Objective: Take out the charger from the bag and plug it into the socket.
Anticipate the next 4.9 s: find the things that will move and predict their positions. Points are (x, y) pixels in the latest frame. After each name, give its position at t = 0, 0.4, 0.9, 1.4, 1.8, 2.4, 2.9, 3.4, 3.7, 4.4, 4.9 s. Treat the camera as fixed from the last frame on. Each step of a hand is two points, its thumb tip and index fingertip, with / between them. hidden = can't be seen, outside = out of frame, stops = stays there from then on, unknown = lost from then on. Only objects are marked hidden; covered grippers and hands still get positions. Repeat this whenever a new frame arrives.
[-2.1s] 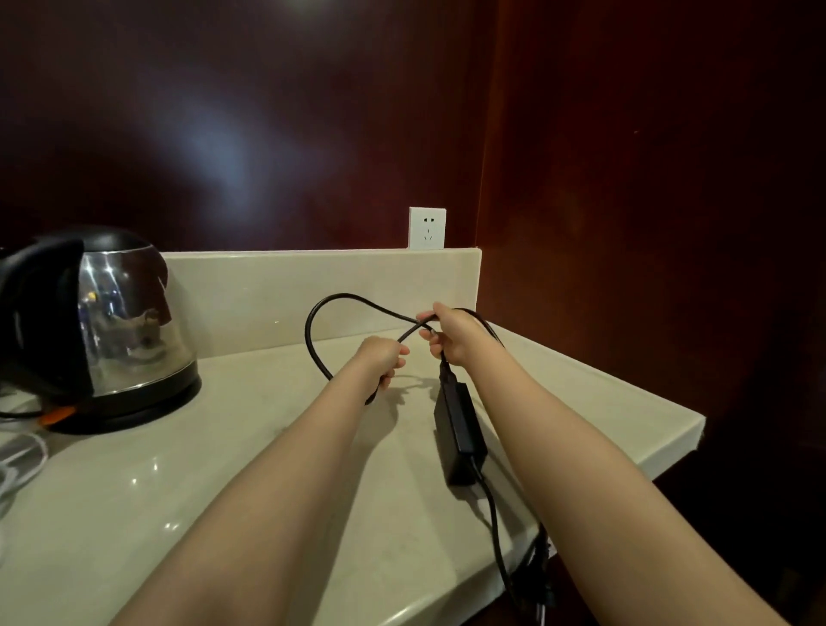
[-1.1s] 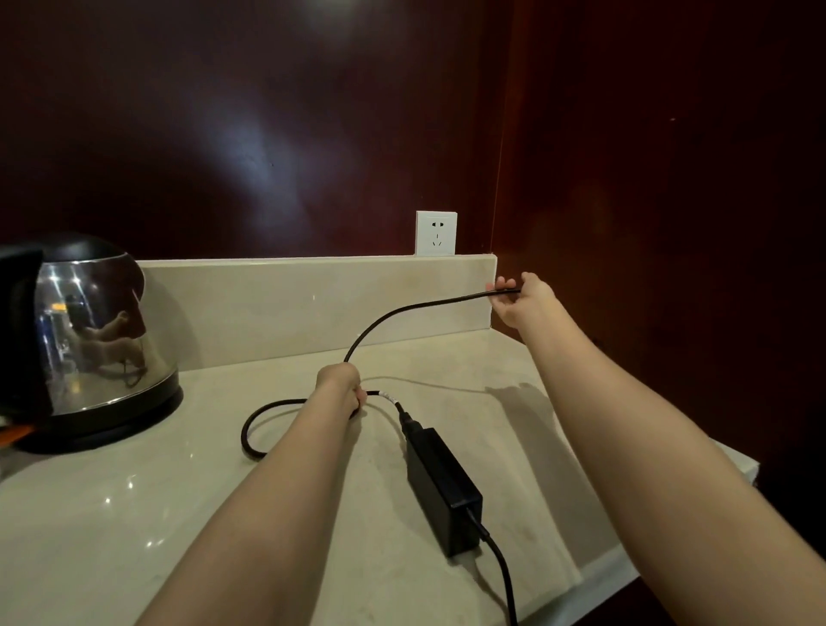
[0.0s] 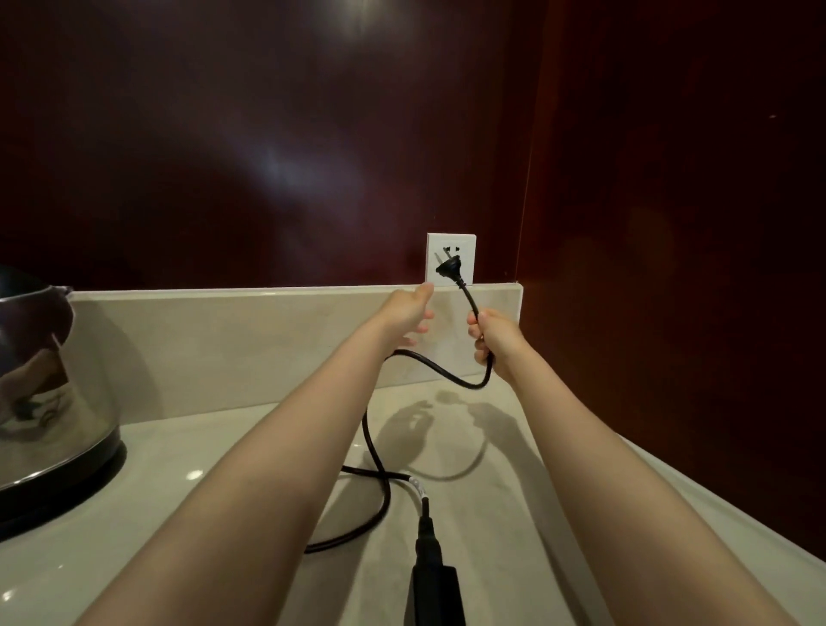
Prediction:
black laptop charger with cable: (432, 587) (428, 580) (424, 550) (425, 544) (425, 548) (425, 563) (425, 548) (428, 584) (442, 606) outside outside
left hand: (431, 282)/(432, 298) (473, 285)/(462, 274) (471, 287)/(471, 274) (482, 317)/(479, 347) (486, 340)/(481, 363) (440, 342)/(435, 355) (426, 328)/(423, 342) (413, 320)/(412, 334) (423, 327)/(416, 328) (449, 425)/(480, 413) outside
right hand: (483, 321)/(468, 322) (478, 323)/(459, 321) (470, 285)/(454, 300) (471, 264)/(477, 266) (466, 265)/(478, 270) (465, 272)/(469, 273) (459, 264)/(464, 263) (462, 274)/(472, 275) (492, 289)/(498, 263) (538, 438)/(527, 433) outside

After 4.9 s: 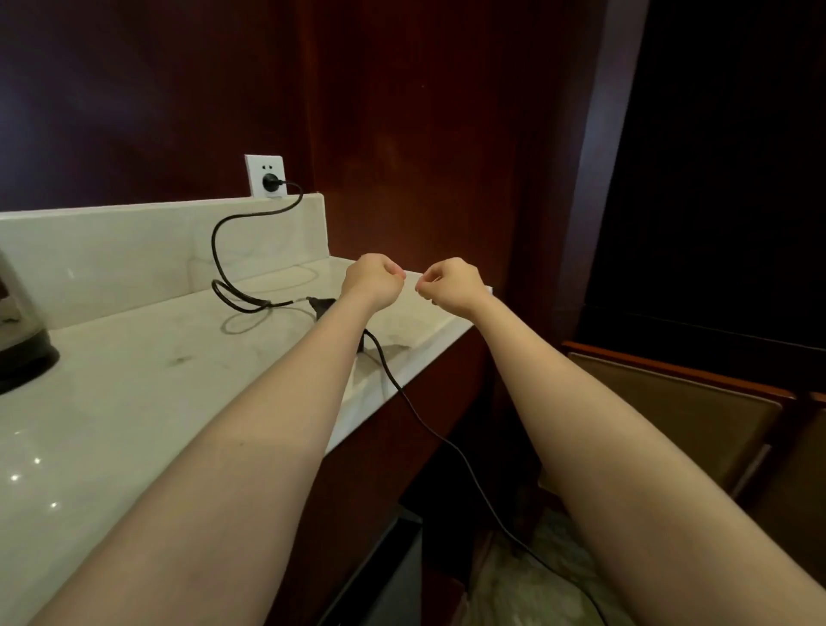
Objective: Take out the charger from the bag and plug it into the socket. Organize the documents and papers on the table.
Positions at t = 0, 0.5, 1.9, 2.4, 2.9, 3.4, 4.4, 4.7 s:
left hand: (393, 270)/(401, 272) (528, 385)/(546, 385) unknown
right hand: (423, 282)/(420, 290) (555, 397)/(542, 399) unknown

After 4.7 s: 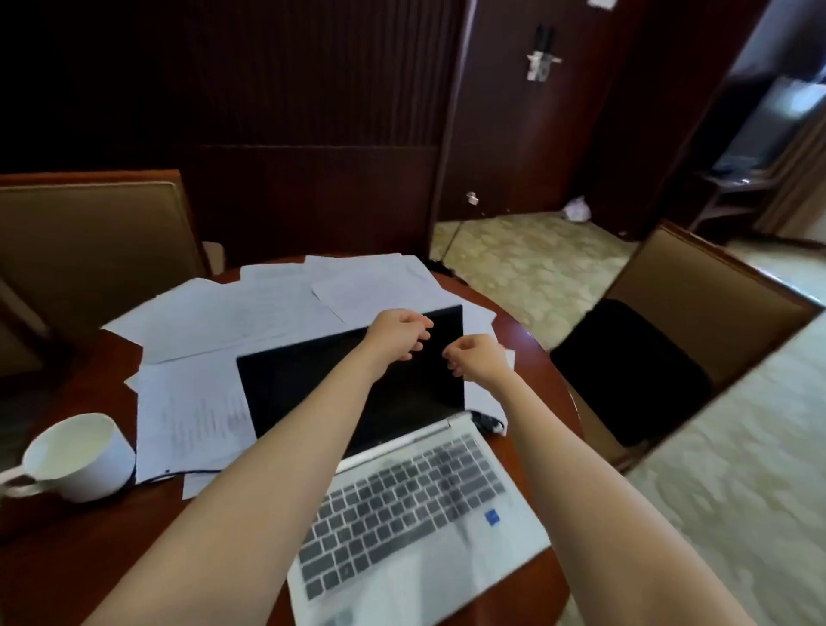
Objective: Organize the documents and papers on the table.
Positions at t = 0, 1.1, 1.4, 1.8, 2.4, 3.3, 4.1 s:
stack of printed papers: (374, 289) (374, 289) (374, 289) (374, 289) (374, 289) (402, 306) (428, 281)
left hand: (418, 320)/(432, 317) (388, 260)/(390, 261) (403, 246)/(399, 248) (412, 248)/(405, 249) (408, 260)/(403, 263) (406, 321)/(382, 329) (431, 347)/(410, 353)
right hand: (451, 351)/(445, 360) (435, 289)/(429, 294) (444, 283)/(442, 286) (458, 289)/(456, 292) (429, 314)/(438, 298) (457, 299)/(453, 298) (481, 290)/(468, 289)

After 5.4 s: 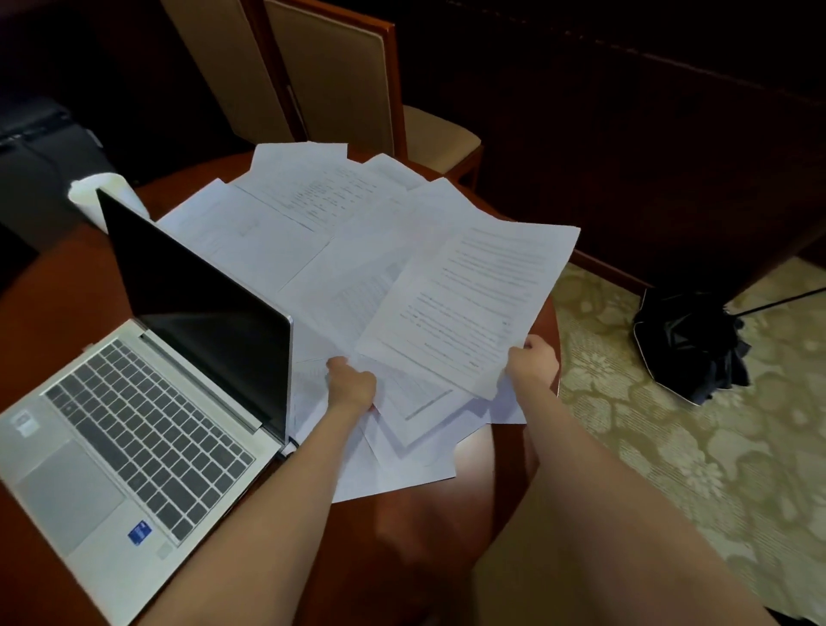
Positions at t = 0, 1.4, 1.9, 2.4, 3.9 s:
stack of printed papers: (467, 303) (438, 380) (480, 244) (470, 305) (443, 374)
left hand: (359, 381)/(342, 357) (409, 364)/(400, 345) (429, 264)/(418, 235) (403, 280)/(387, 252) (402, 352)/(400, 358)
right hand: (525, 357)/(515, 355) (497, 363)/(509, 347) (533, 275)/(539, 260) (537, 291)/(542, 293) (493, 357)/(510, 357)

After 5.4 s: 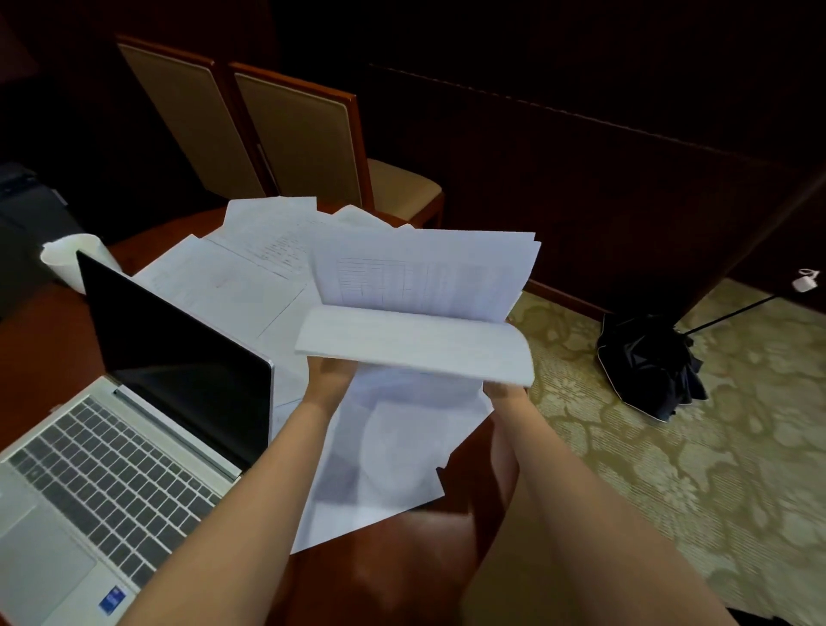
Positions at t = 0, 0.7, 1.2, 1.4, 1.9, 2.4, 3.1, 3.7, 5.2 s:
stack of printed papers: (419, 323) (463, 386) (444, 402) (431, 407) (473, 421) (532, 462) (537, 445) (522, 462) (551, 450)
blank white paper sheet: (381, 452) (381, 452) (381, 452) (363, 417) (407, 398) (476, 417) (482, 437) hidden hidden
left hand: (362, 332)/(356, 316) (346, 400)/(342, 361) (373, 390)/(334, 388) (351, 398)/(307, 398) (392, 412)/(393, 418) (376, 366)/(385, 359) (408, 400)/(416, 399) (452, 425)/(419, 395) (416, 400)/(408, 378)
right hand: (481, 357)/(479, 350) (520, 388)/(513, 390) (500, 393)/(494, 392) (477, 406)/(471, 399) (527, 456)/(506, 451) (596, 479)/(577, 471) (598, 468)/(583, 451) (574, 478)/(576, 468) (614, 473)/(616, 462)

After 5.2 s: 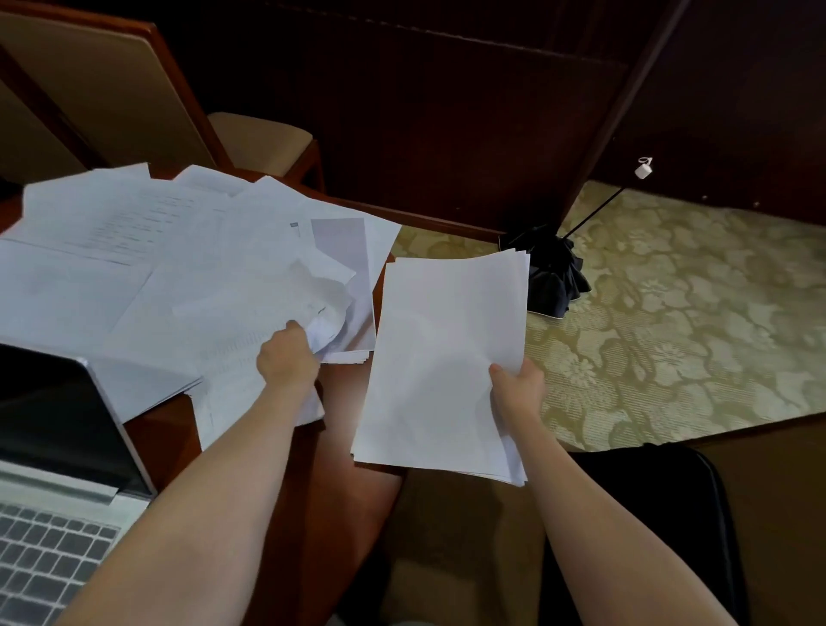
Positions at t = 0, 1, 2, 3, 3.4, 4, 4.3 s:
stack of printed papers: (445, 365) (386, 411) (383, 391) (375, 390) (374, 386) (345, 270) (334, 299)
left hand: (305, 356)/(292, 337) (389, 390)/(388, 377) (331, 421)/(297, 368) (298, 409)/(281, 386) (323, 383)/(279, 382) (275, 269)/(232, 241) (276, 261)/(192, 220)
right hand: (499, 368)/(502, 359) (433, 349)/(426, 366) (447, 345)/(458, 343) (442, 376)/(463, 383) (435, 395)/(430, 379) (403, 299)/(429, 282) (410, 298)/(416, 284)

